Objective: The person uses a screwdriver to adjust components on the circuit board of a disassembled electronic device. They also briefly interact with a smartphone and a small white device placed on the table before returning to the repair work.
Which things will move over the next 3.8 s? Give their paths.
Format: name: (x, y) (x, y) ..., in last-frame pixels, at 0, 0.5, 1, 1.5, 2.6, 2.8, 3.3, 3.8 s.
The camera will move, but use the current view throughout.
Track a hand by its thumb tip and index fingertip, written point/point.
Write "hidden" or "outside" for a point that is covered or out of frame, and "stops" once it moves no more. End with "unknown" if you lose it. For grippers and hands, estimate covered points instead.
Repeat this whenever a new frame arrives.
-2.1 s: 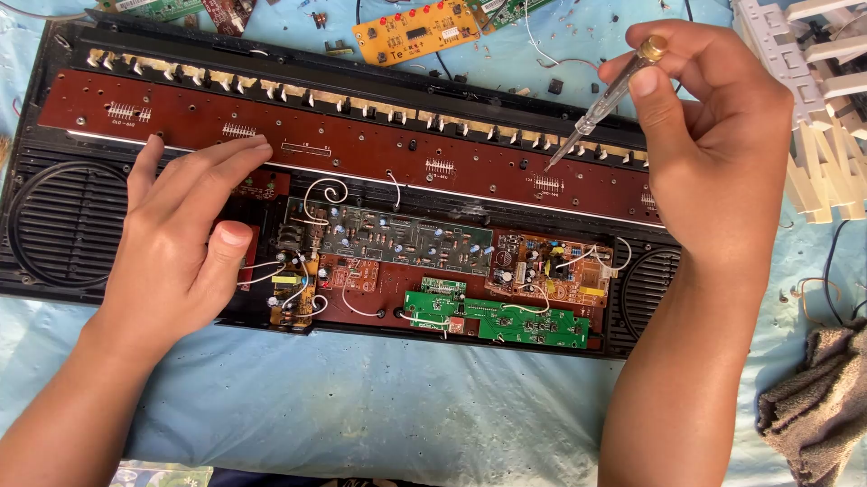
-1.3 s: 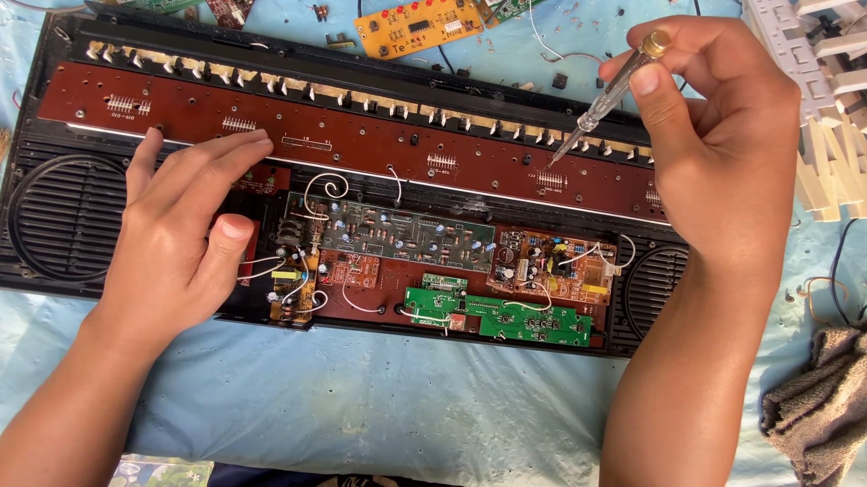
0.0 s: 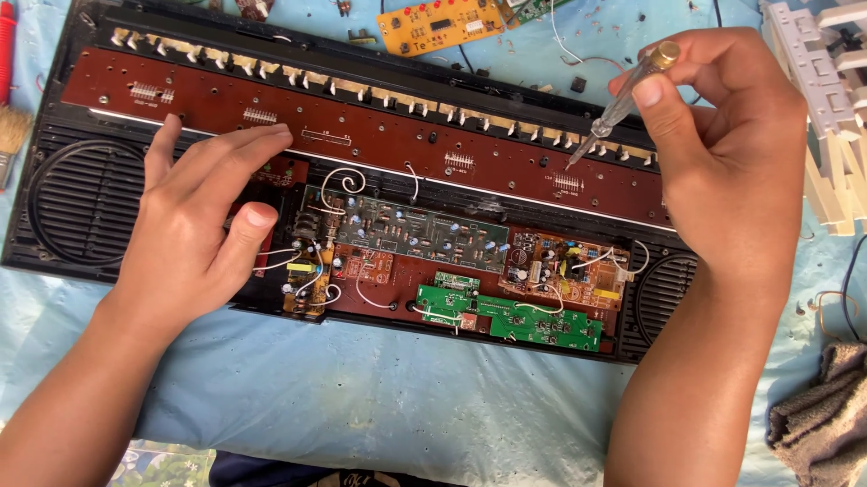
clear-handled tester screwdriver with brass cap: (619, 108) (620, 114) (619, 120) (622, 126) (614, 120) (615, 125) (616, 121) (609, 124)
right hand: (643, 73)/(665, 77) (665, 79)/(656, 73) (658, 86)/(650, 74) (662, 96)/(655, 91) (649, 93)/(636, 89) (653, 96)/(644, 87) (655, 94)/(645, 77) (650, 96)/(638, 81)

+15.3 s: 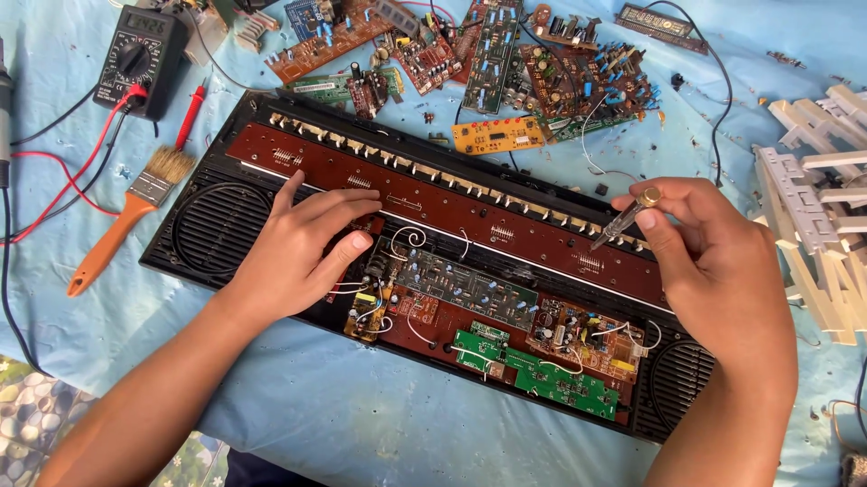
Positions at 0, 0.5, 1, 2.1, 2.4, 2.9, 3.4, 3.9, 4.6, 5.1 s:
right hand: (646, 217)/(641, 204) (646, 218)/(644, 207) (645, 215)/(641, 204) (640, 218)/(627, 202) (641, 222)/(622, 200) (632, 225)/(618, 209) stops

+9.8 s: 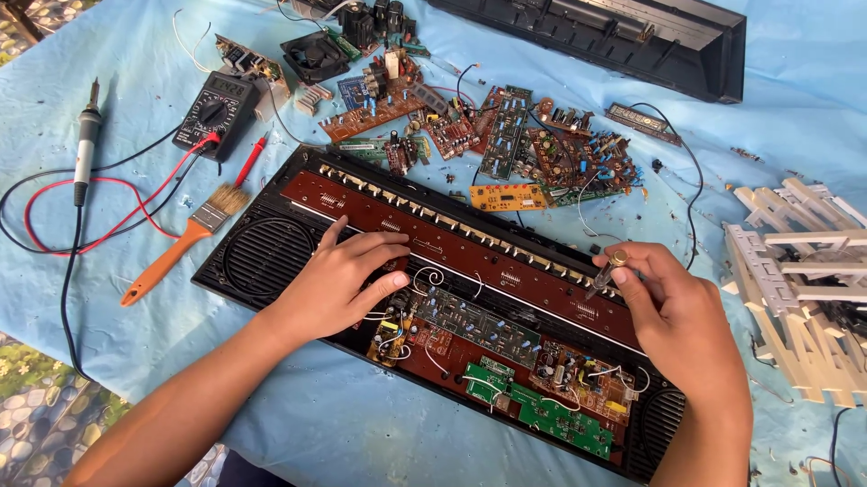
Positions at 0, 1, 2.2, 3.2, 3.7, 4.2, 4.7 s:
clear-handled tester screwdriver with brass cap: (603, 279) (631, 274) (630, 272) (623, 275) (623, 279) (618, 278) (611, 282)
right hand: (619, 275)/(609, 261) (650, 266)/(658, 236) (659, 257)/(652, 249) (641, 260)/(657, 264) (637, 269)/(654, 269) (630, 266)/(645, 266) (621, 271)/(645, 268)

